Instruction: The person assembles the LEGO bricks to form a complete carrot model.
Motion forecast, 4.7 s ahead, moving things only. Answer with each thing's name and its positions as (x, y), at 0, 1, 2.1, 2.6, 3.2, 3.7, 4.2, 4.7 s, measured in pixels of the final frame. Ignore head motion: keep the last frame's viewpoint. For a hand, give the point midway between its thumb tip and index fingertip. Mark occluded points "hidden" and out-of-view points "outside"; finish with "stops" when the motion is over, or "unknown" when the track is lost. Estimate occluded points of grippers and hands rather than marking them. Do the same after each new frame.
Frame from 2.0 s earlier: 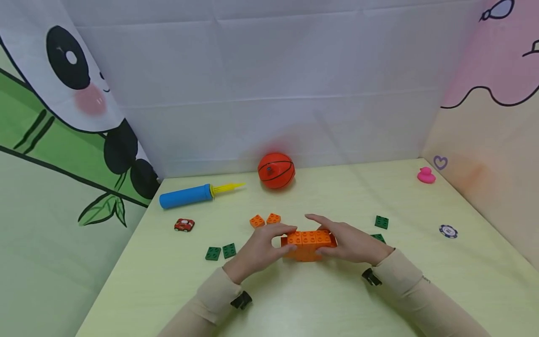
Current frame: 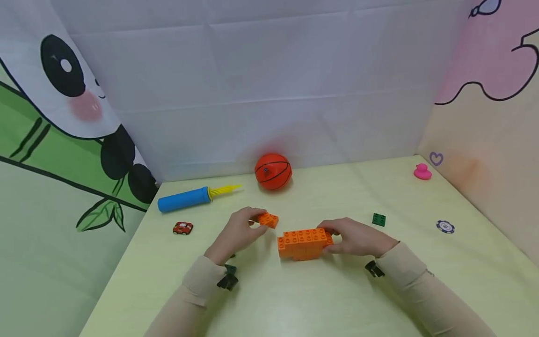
small orange LEGO brick: (268, 220) (310, 231) stops
small orange LEGO brick: (271, 219) (271, 219) (271, 219) (269, 225) (291, 230) stops
small green LEGO brick: (211, 255) (211, 255) (211, 255) (211, 255) (211, 255) (211, 255) (211, 255) (222, 248)
left hand: (262, 220) (304, 231) (269, 213) (266, 224) (288, 227) (291, 229) (292, 227) (254, 230)

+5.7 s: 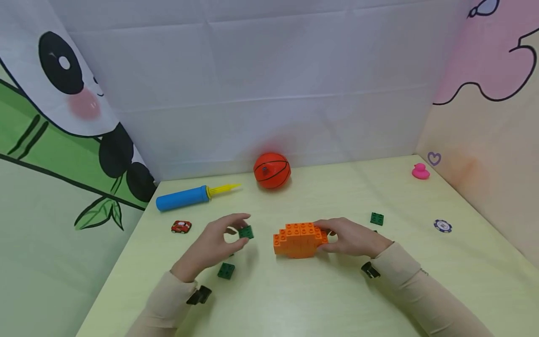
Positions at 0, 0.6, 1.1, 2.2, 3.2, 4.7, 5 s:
small green LEGO brick: (245, 232) (283, 227) stops
small green LEGO brick: (232, 255) hidden hidden (238, 235) (299, 227) stops
left hand: (243, 228) (280, 225) (282, 225) (238, 231) (295, 221) (284, 224) (284, 224)
right hand: (305, 238) (305, 238) (304, 238) (306, 237) (305, 238) (369, 243) (365, 239)

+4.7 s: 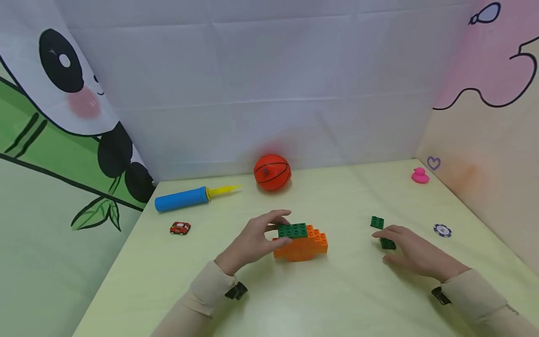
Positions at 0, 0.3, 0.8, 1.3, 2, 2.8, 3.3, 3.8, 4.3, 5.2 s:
small green LEGO brick: (387, 242) (383, 245) (323, 226) (318, 226) (316, 229) stops
small green LEGO brick: (377, 222) (377, 222) (377, 222) (377, 222) (377, 222) (377, 222) (376, 223) (335, 221) (324, 226) (324, 226)
left hand: (284, 226) (285, 226) (286, 226) (285, 227) (287, 227) (287, 226) (288, 226) (289, 227) (288, 227) (255, 240)
right hand: (369, 246) (365, 242) (311, 223) (302, 224) (300, 227) (345, 212) (358, 217) (323, 216) (310, 222) (311, 224)

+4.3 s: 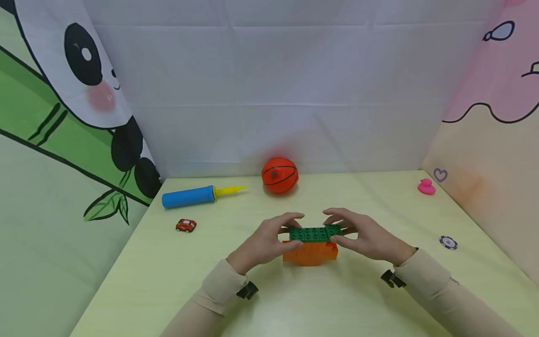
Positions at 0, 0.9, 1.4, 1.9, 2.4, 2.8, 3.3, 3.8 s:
small green LEGO brick: hidden (231, 275) (233, 271) (281, 230) (288, 232) stops
left hand: (296, 230) (262, 241) (236, 266) (280, 228) (289, 229) (290, 228) (288, 226) (282, 238)
right hand: (318, 226) (319, 228) (318, 227) (317, 227) (317, 227) (317, 226) (317, 226) (322, 251)

